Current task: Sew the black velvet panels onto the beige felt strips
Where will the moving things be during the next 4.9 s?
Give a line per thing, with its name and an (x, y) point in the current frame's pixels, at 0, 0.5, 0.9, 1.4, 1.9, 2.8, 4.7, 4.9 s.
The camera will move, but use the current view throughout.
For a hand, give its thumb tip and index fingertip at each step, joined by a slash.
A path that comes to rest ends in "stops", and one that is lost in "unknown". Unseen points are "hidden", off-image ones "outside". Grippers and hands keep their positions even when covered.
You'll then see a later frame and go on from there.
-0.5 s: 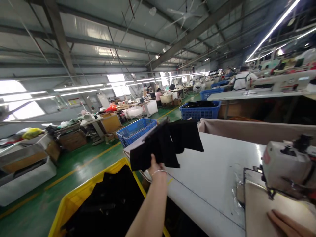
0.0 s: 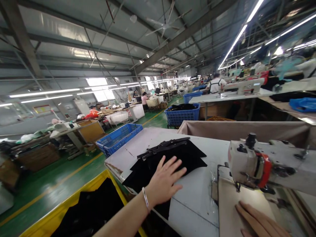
stack of black velvet panels: (163, 161) (155, 159) stops
black velvet panel with zipper: hidden (168, 148) (193, 175) (198, 225) (218, 236) (221, 236) (217, 205) (214, 196)
beige felt strip: hidden (249, 229) outside outside outside outside outside (265, 227)
left hand: (185, 195)/(188, 176) (175, 157)/(173, 154) (195, 187)/(186, 189) (228, 197)/(222, 189) (235, 193)/(233, 191) (239, 197)/(240, 195) outside/(258, 234) outside

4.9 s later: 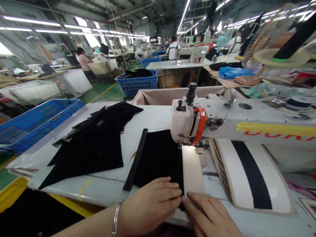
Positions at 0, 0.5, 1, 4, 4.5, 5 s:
black velvet panel with zipper: (157, 163) (157, 148) (159, 132) hidden hidden hidden
beige felt strip: (193, 171) (192, 158) (190, 153) hidden hidden hidden
beige felt strip: (252, 173) (252, 173) (252, 173) (185, 199) (184, 194) (182, 186)
left hand: (176, 212)/(186, 203) (176, 186)/(183, 184) (175, 163)/(181, 163) (182, 173)/(185, 157) (182, 168)/(186, 153) (116, 134)/(116, 129)
right hand: (196, 216)/(184, 200) (194, 199)/(185, 187) (186, 181)/(183, 166) unknown

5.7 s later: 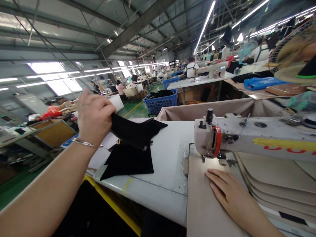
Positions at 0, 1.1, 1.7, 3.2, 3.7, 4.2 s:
beige felt strip: (210, 204) (224, 215) (222, 214) hidden hidden (217, 172)
black velvet panel with zipper: (133, 132) (190, 200) (189, 198) (187, 190) (186, 176) (186, 162)
left hand: (116, 111)/(119, 116) (200, 165)/(198, 164) (202, 167)/(202, 166) (205, 221)/(217, 200) (209, 232)/(215, 218) (205, 207)/(213, 207)
right hand: (212, 187)/(206, 174) (209, 183)/(206, 167) (208, 185)/(206, 168) unknown

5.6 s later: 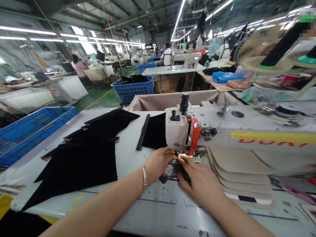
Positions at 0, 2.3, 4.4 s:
beige felt strip: (184, 155) (171, 104) (171, 104)
black velvet panel with zipper: (156, 132) (152, 115) (152, 115)
beige felt strip: (238, 160) (243, 159) (187, 231)
left hand: (173, 160)/(178, 159) (176, 146)/(176, 138) (179, 191)/(185, 176)
right hand: (181, 174)/(179, 159) (254, 176)/(235, 161) outside/(207, 206)

